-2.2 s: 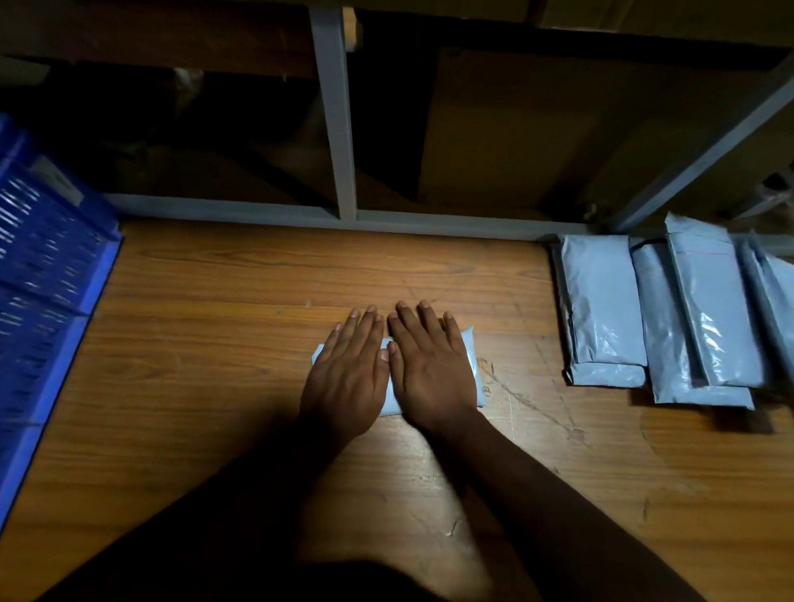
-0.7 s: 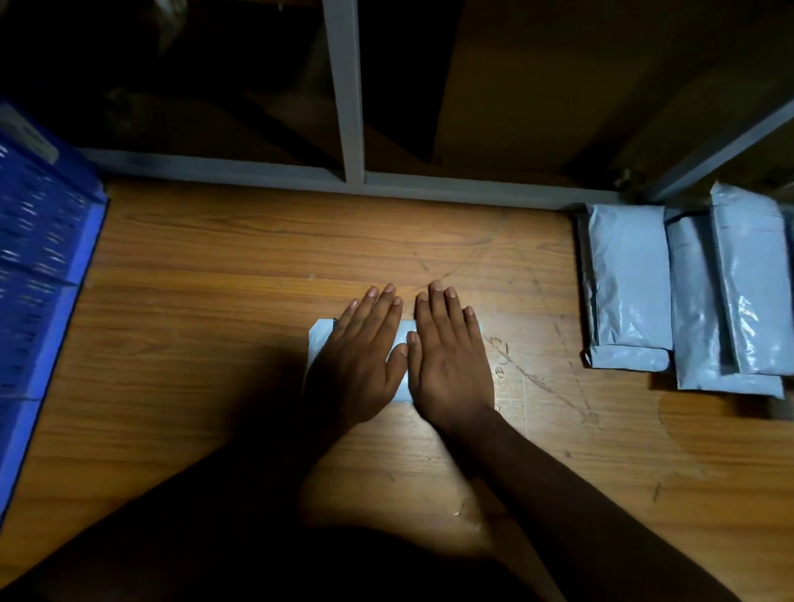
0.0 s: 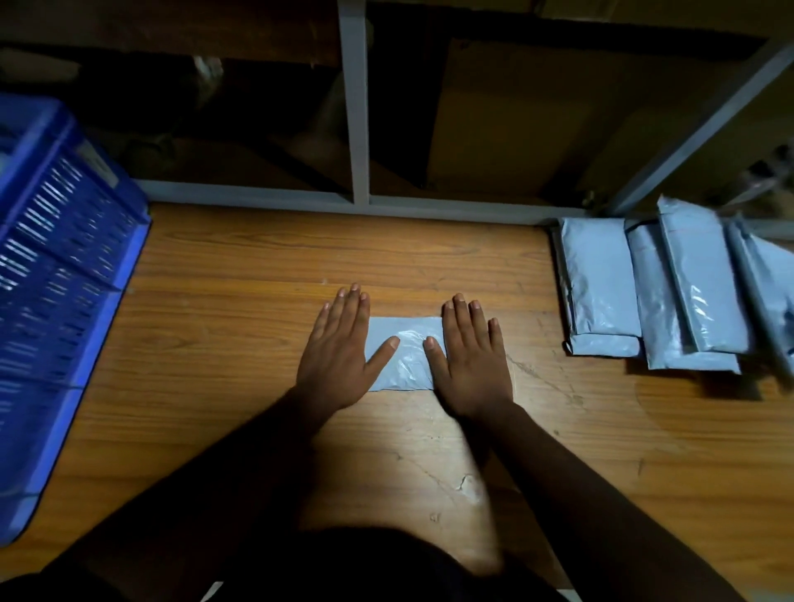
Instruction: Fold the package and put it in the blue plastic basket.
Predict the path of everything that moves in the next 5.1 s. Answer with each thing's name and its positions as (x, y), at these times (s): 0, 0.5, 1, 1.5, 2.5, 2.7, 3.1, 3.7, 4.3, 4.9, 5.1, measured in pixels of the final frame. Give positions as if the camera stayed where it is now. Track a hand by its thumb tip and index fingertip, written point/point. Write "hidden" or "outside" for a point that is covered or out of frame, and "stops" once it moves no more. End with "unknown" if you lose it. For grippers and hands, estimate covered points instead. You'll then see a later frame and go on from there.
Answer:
grey plastic mailer package: (404, 354) (397, 363) (402, 311) (399, 340) (401, 329) (409, 329) (410, 328) (404, 333) (408, 332) (402, 336) (400, 369)
left hand: (390, 335)/(361, 296) (344, 329)/(348, 321) (334, 295)/(334, 286) (333, 370)/(332, 359) (397, 328)/(378, 293) (402, 331)/(379, 291) (392, 334)/(355, 289) (391, 334)/(389, 305) (388, 336)/(375, 297) (360, 306)/(347, 288) (360, 329)/(352, 322)
right hand: (434, 339)/(450, 304) (456, 329)/(454, 319) (490, 286)/(487, 285) (485, 371)/(475, 364) (410, 326)/(418, 292) (423, 331)/(436, 292) (437, 334)/(461, 294) (406, 337)/(403, 308) (423, 340)/(442, 298) (447, 329)/(460, 294) (436, 361)/(444, 317)

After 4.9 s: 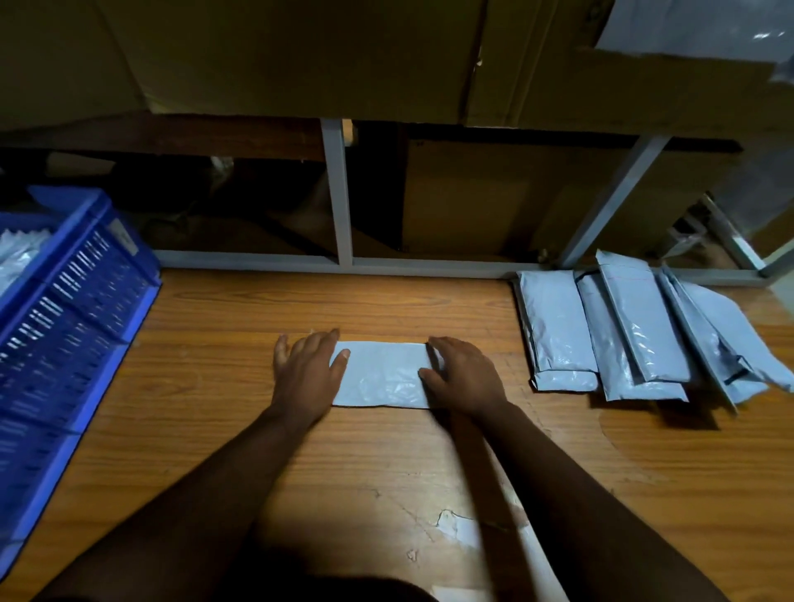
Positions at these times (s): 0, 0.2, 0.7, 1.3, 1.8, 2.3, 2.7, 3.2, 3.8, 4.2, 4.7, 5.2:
grey plastic mailer package: (381, 374) (380, 404) (250, 372) outside outside outside outside outside hidden hidden hidden hidden
grey plastic mailer package: (643, 318) (643, 318) (643, 318) (643, 318) (643, 318) (643, 318) (643, 318) (643, 318) (643, 318) (641, 304) (423, 388) (395, 390)
left hand: (345, 350)/(334, 336) (345, 372)/(338, 367) (218, 382)/(217, 370) outside outside outside outside (273, 368)/(284, 354) (641, 351)/(666, 333) (617, 326)/(653, 295) (425, 372)/(427, 353) (379, 381)/(376, 359)
right hand: (423, 368)/(435, 338) (414, 399)/(421, 360) (319, 334)/(311, 324) outside outside outside outside (297, 343)/(291, 346) (692, 360)/(699, 351) (658, 353)/(657, 352) (473, 407)/(463, 392) (404, 386)/(409, 359)

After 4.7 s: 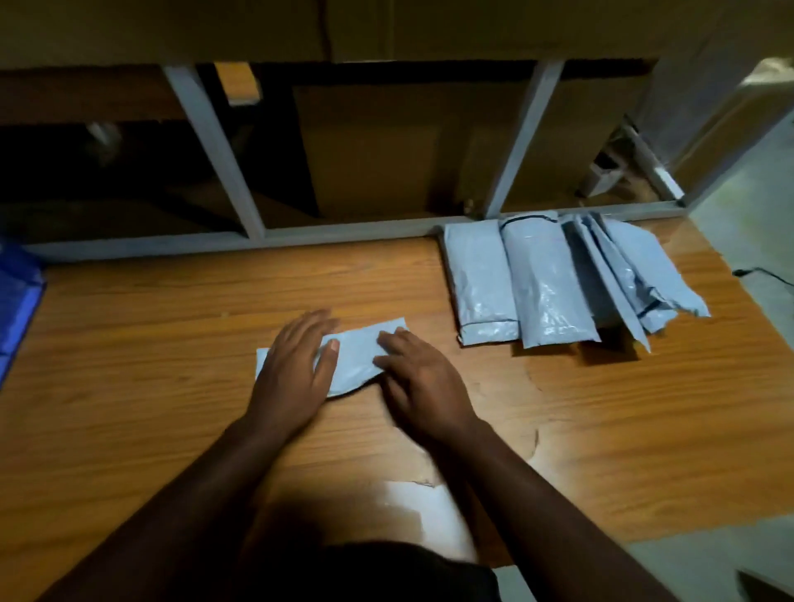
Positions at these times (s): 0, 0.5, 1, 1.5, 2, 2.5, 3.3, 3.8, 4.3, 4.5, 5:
grey plastic mailer package: (341, 360) (323, 364) (320, 366) (319, 371) (319, 367) (323, 365) (315, 365) (317, 364) (307, 324) (319, 353) (324, 361)
left hand: (333, 344)/(337, 324) (290, 359)/(290, 336) (286, 355)/(281, 333) (286, 356)/(284, 331) (288, 356)/(289, 332) (314, 360)/(305, 332) (266, 350)/(264, 323) (270, 356)/(264, 324) (247, 341)/(247, 322) (270, 400)/(271, 378) (299, 351)/(293, 327)
right hand: (391, 373)/(380, 359) (319, 361)/(326, 331) (305, 352)/(309, 326) (304, 355)/(305, 323) (303, 357)/(303, 329) (329, 345)/(337, 315) (341, 339)/(341, 317) (341, 347)/(351, 312) (363, 331)/(353, 319) (379, 378)/(359, 364) (321, 350)/(309, 320)

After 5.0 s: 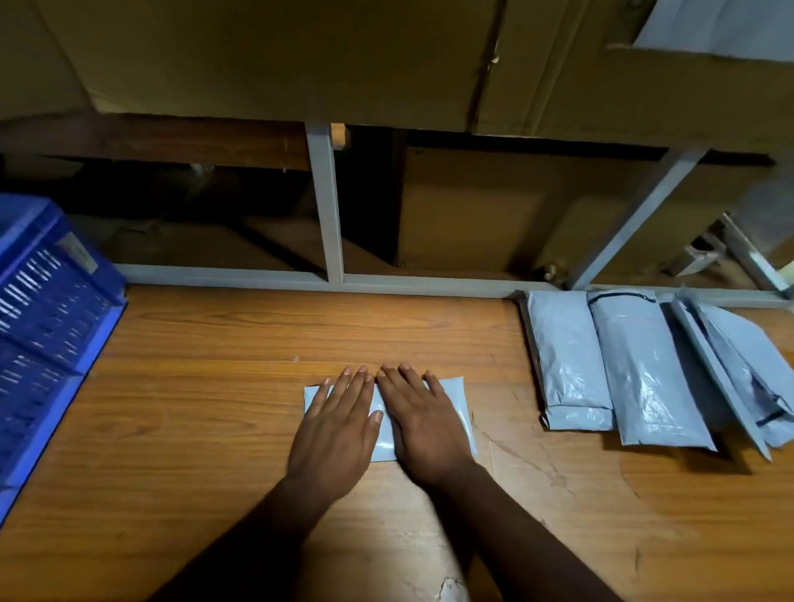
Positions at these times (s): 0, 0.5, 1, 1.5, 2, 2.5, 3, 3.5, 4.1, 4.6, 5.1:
grey plastic mailer package: (387, 420) (387, 420) (390, 422) (384, 420) (384, 420) (390, 424) (387, 427) (350, 447) outside outside outside
left hand: (375, 412)/(366, 382) (375, 412)/(364, 378) (374, 415)/(356, 375) (379, 420)/(374, 386) (377, 421)/(374, 384) (357, 424)/(342, 378) (339, 438)/(310, 378) (311, 471)/(298, 408) outside outside outside
right hand: (395, 412)/(384, 376) (395, 407)/(391, 375) (417, 413)/(428, 374) (390, 409)/(393, 376) (392, 409)/(398, 373) (421, 431)/(450, 385) (430, 439)/(463, 388) (397, 435)/(401, 378) outside outside outside

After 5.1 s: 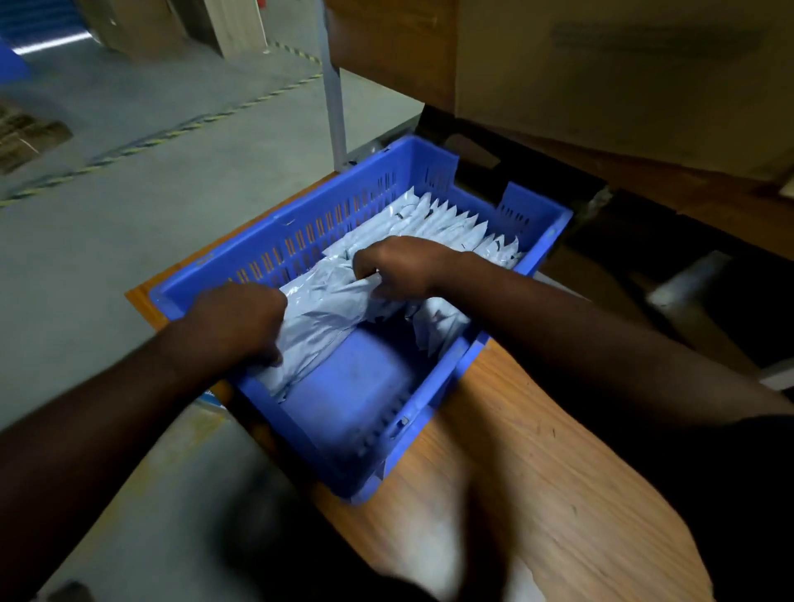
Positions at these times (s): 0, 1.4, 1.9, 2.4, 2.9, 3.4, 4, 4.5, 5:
grey plastic mailer package: (323, 320) (348, 383) hidden hidden hidden hidden hidden hidden hidden
left hand: (284, 364)/(267, 321) (537, 371)/(533, 350) outside outside outside outside outside outside/(784, 556) outside/(793, 561)
right hand: (382, 290)/(368, 275) (608, 369)/(601, 349) outside outside outside outside outside outside outside

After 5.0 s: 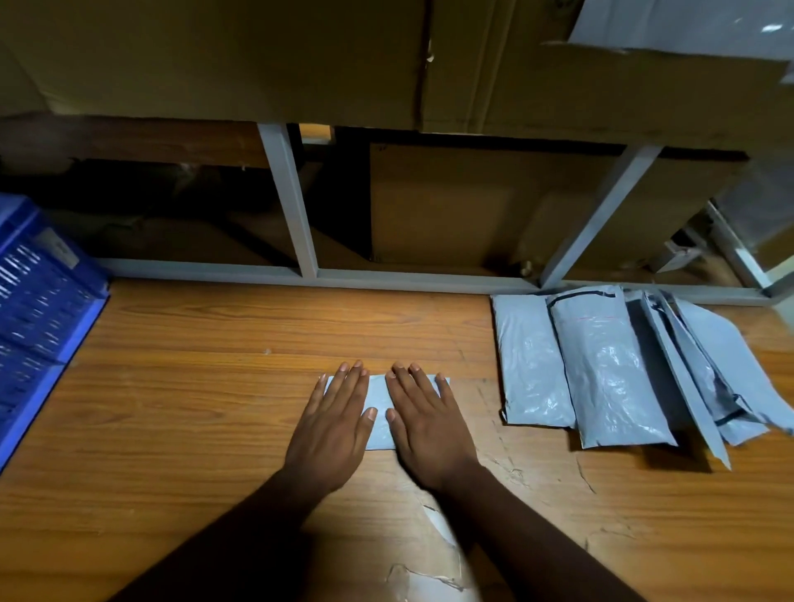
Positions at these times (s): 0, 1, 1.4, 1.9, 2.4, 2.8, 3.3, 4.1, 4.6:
small grey plastic mailer package: (382, 411) (383, 415) (384, 395) (380, 419) (380, 408) (385, 410) (390, 420) outside outside
left hand: (369, 407)/(363, 376) (348, 396)/(347, 373) (337, 392)/(345, 372) (365, 406)/(369, 381) (367, 405)/(364, 377) (375, 416)/(361, 376) (372, 426)/(341, 374) outside/(0, 423) outside
right hand: (395, 409)/(392, 376) (419, 401)/(421, 366) (442, 388)/(436, 379) (388, 411)/(383, 381) (382, 408)/(385, 372) (398, 409)/(411, 370) (412, 417)/(430, 374) (139, 367)/(116, 361) outside

